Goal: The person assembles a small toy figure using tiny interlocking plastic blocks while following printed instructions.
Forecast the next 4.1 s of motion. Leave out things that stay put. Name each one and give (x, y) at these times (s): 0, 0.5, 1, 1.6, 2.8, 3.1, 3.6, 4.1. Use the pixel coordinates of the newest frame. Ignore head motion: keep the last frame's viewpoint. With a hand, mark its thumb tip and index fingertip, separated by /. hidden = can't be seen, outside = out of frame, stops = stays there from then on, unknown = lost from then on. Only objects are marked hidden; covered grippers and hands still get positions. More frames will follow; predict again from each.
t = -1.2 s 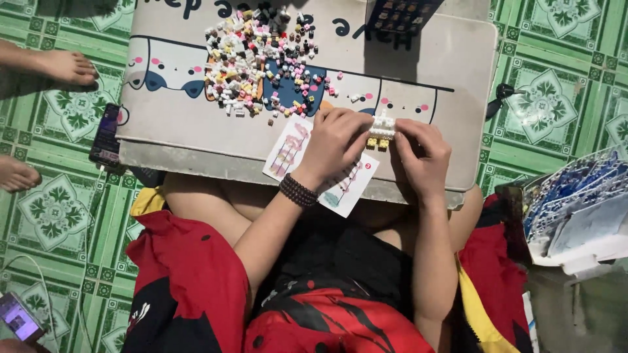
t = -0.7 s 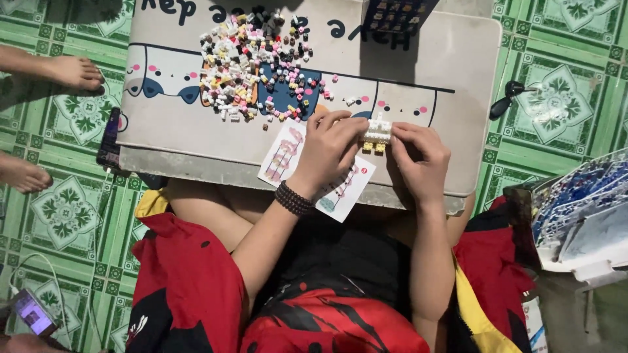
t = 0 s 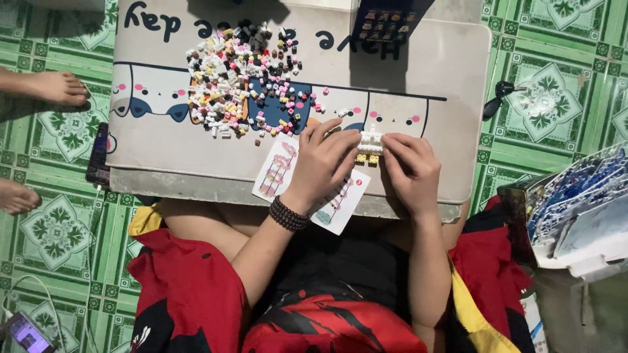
left hand: (358, 151)/(362, 137) (358, 148)/(362, 135) (359, 149)/(363, 136) (359, 148)/(363, 136) (344, 146)/(357, 139) (341, 144)/(355, 137) (340, 146)/(355, 138) (348, 156)/(358, 139)

